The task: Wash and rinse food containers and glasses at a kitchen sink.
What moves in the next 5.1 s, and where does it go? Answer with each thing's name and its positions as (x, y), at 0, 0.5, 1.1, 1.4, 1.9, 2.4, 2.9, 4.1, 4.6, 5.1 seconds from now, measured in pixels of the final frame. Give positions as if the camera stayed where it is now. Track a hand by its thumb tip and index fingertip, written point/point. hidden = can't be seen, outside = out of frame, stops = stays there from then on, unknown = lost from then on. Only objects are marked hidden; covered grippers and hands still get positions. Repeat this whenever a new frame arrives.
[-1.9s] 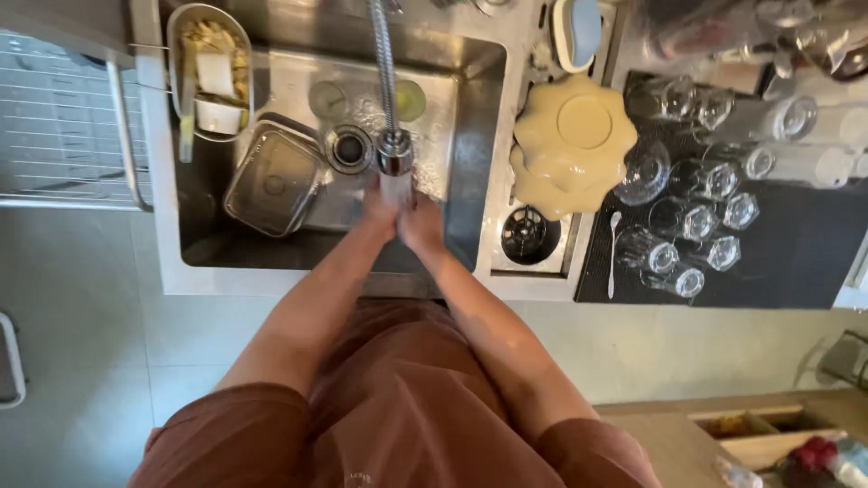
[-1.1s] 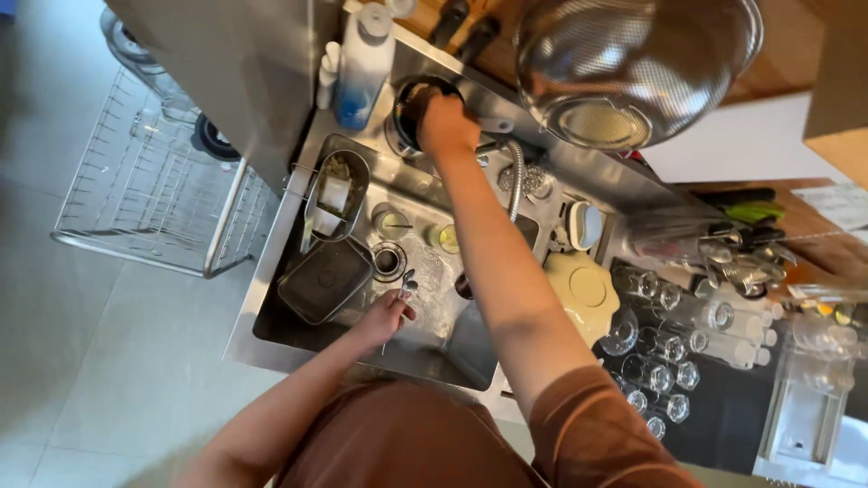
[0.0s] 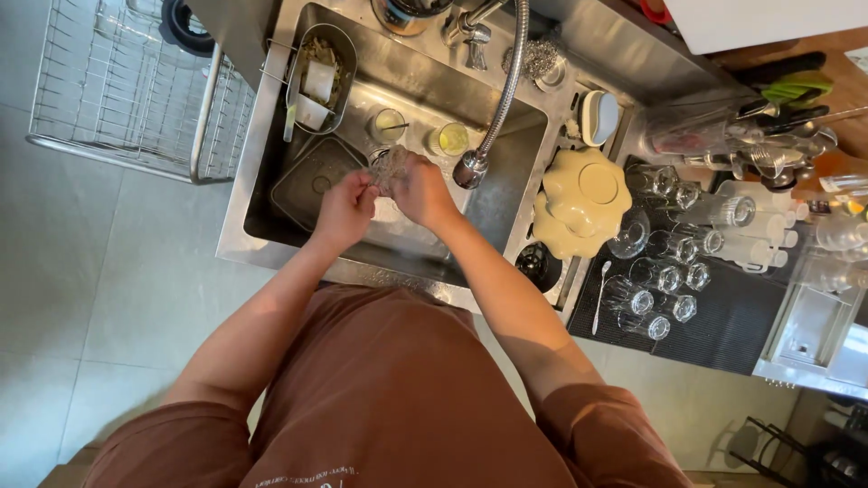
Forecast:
bunch of small metal spoons: (372, 174) (372, 170) (381, 193) (379, 195) (376, 205) (382, 201) (391, 172) (313, 145) (448, 232) (426, 221)
tan dish scrubber: (393, 168) (407, 158) (388, 175) (398, 174) (386, 184) (396, 193) (393, 189) (427, 142) outside hidden
left hand: (376, 190)/(374, 188) (372, 187)/(365, 183) (379, 192)/(380, 192) (380, 195)/(386, 198) (376, 207)/(376, 209) (383, 200)/(389, 204) (394, 209)/(391, 224) (325, 133)/(334, 139) (464, 210)/(466, 210) (448, 227)/(455, 224)
right hand: (395, 180)/(406, 167) (410, 154)/(415, 140) (392, 185)/(398, 168) (395, 181)/(398, 167) (396, 195)/(392, 177) (396, 179)/(385, 188) (390, 172)/(382, 172) (408, 142)/(419, 117) (431, 88)/(424, 79) (455, 224)/(443, 224)

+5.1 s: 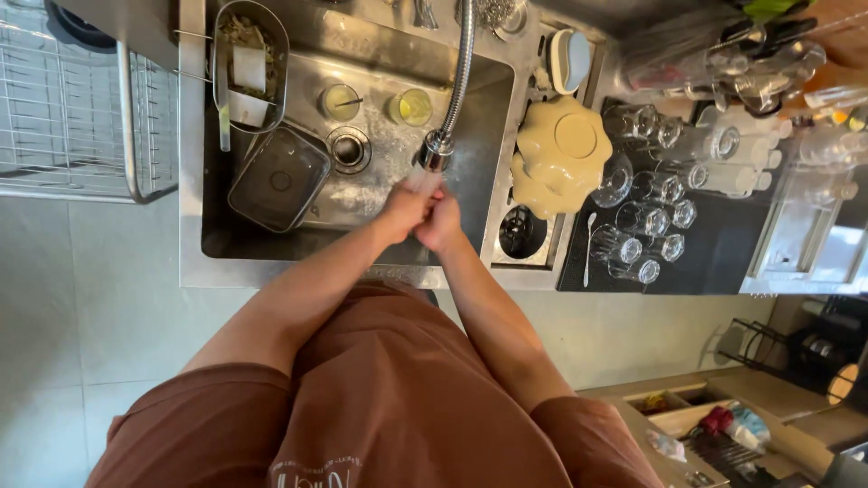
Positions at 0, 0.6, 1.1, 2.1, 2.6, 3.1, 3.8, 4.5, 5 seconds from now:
bunch of small metal spoons: (406, 186) (369, 177) (380, 178) (392, 193) (373, 204) (427, 170) (434, 168) (589, 231) (590, 238)
tall ribbed glass: (411, 107) (411, 107) (411, 107) (411, 107) (411, 107) (411, 107) (411, 107) (427, 104) (453, 172)
left hand: (431, 189)/(438, 184) (371, 181)/(381, 183) (391, 182)/(395, 184) (393, 193)/(400, 197) (395, 185)/(395, 195) (391, 176)/(394, 162) (392, 178)/(398, 153) (429, 126)/(412, 73) (450, 192)/(433, 152)
right hand: (437, 184)/(425, 186) (409, 181)/(407, 150) (404, 179)/(402, 162) (389, 160)/(394, 160) (398, 166)/(382, 169) (437, 156)/(428, 149) (436, 169)/(425, 164) (589, 251)/(595, 248) (579, 245)/(597, 234)

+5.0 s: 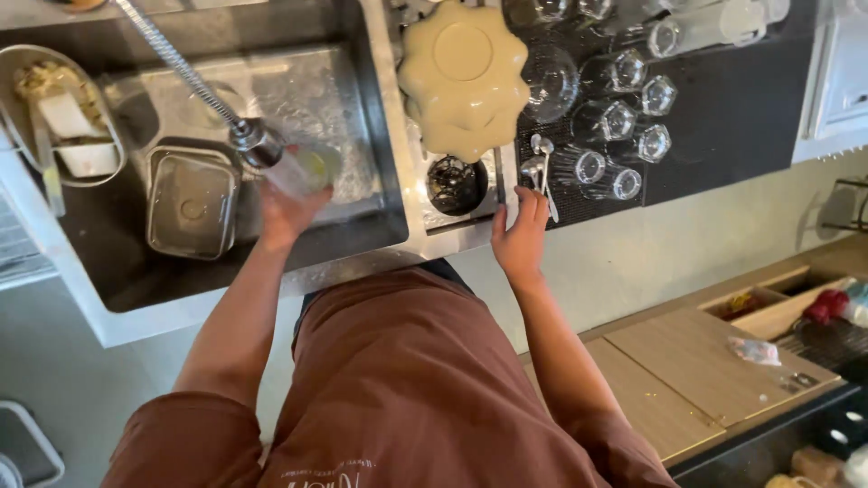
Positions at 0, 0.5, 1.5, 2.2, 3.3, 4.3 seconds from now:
tall ribbed glass: (306, 169) (293, 200) (277, 191) (276, 175) (309, 185) (200, 236)
rainbow sponge brush with white handle: hidden hidden outside outside (359, 217) (248, 211)
left hand: (330, 188)/(293, 150) (293, 197)/(283, 153) (311, 211)/(280, 158) (311, 200)/(280, 144) (334, 211)/(307, 160) (221, 245)/(204, 203)
right hand: (501, 207)/(517, 189) (356, 201)/(358, 169) outside (72, 8)/outside (396, 245)/(401, 236) (299, 209)/(298, 212)

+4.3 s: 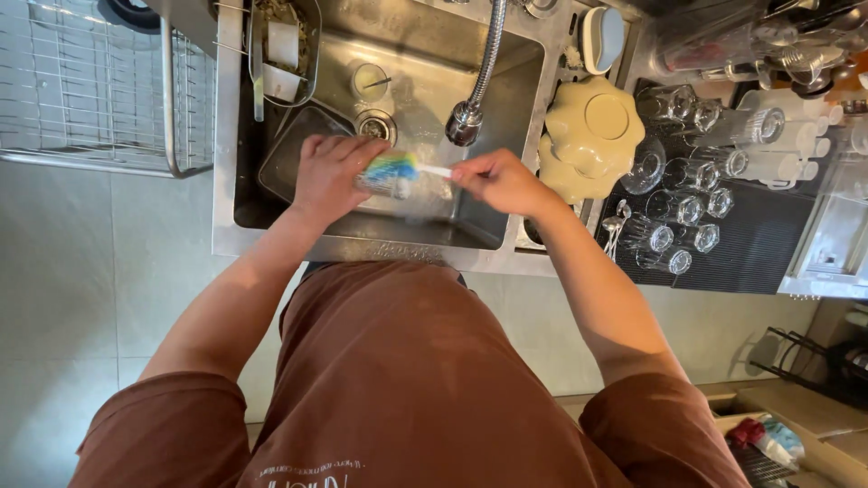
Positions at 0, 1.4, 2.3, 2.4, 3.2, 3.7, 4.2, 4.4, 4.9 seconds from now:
tall ribbed glass: (384, 174) (386, 165) (385, 152) (387, 156) (375, 146) (441, 149) (443, 160) (444, 155) (439, 160)
rainbow sponge brush with white handle: (404, 168) (397, 183) (412, 142) (396, 176) (401, 152) outside stops
left hand: (369, 190)/(389, 147) (369, 196)/(390, 134) (361, 174)/(390, 130) (360, 163)/(389, 127) (374, 167)/(367, 116) (442, 178)/(427, 122) (446, 189)/(439, 137) (454, 187)/(447, 138) (434, 193)/(440, 139)
right hand: (456, 182)/(446, 183) (438, 186)/(441, 186) (460, 175)/(449, 174) (453, 186)/(445, 186) (448, 175)/(438, 183) outside (526, 244)/(511, 238) (514, 244)/(501, 239) (509, 242)/(497, 236)

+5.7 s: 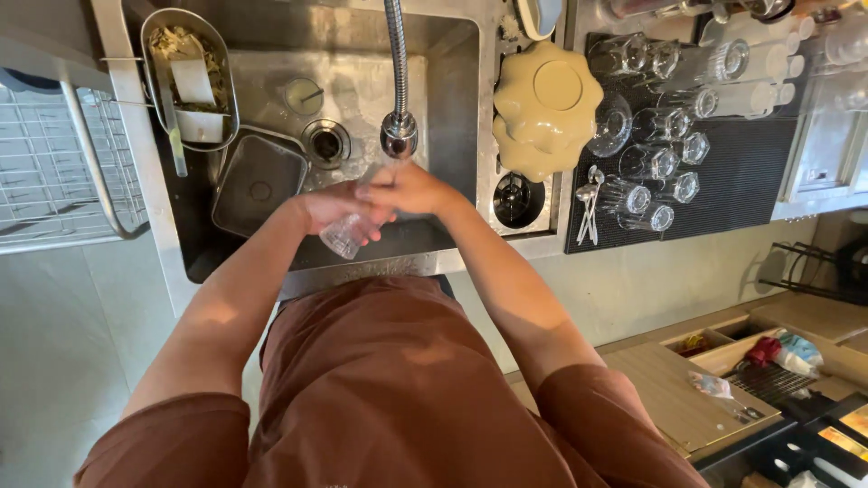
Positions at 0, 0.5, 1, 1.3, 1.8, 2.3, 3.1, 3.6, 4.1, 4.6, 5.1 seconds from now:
tall ribbed glass: (349, 230) (375, 178) (381, 175) (379, 197) (343, 185) (360, 174) (349, 172) (354, 178) (379, 184) (485, 214) (513, 206)
left hand: (377, 208)/(390, 203) (360, 199)/(351, 147) (383, 201)/(367, 144) (399, 190)/(390, 155) (322, 147)/(360, 158) (373, 187)/(357, 165) (360, 194)/(338, 158) (379, 193)/(360, 152) (341, 152)/(346, 157) (307, 103)/(289, 81) (259, 96)/(248, 85)
right hand: (365, 192)/(375, 198) (368, 152)/(370, 154) (390, 173)/(395, 186) (441, 167)/(432, 168) (389, 154)/(382, 139) (347, 149)/(359, 153) (375, 176)/(369, 202) (379, 173)/(359, 190) (397, 180)/(405, 177) (488, 238)/(521, 214) (505, 217)/(535, 197)

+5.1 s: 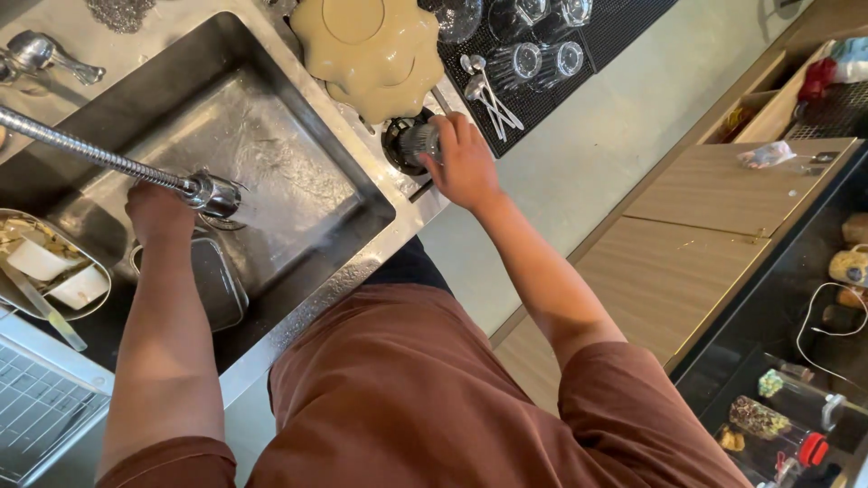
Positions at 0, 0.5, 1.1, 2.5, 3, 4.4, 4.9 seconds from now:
tall ribbed glass: (422, 142) (415, 133) (531, 66) outside stops
small clear glass: (162, 198) (162, 198) (162, 198) (162, 142) (270, 171) (301, 219) (278, 192)
long thin metal stirring spoon: hidden hidden (265, 173) (334, 139) (334, 139) (334, 139) hidden
left hand: (174, 194)/(159, 192) (172, 206)/(161, 200) (223, 167)/(214, 177) (198, 158)/(144, 131) (294, 180)/(257, 146) (309, 202)/(309, 192) (323, 199)/(284, 168)
right hand: (423, 157)/(435, 118) (420, 148)/(433, 107) (624, 42)/(598, 42) outside (446, 154)/(442, 119) (354, 212)/(342, 177) (237, 247)/(206, 215)

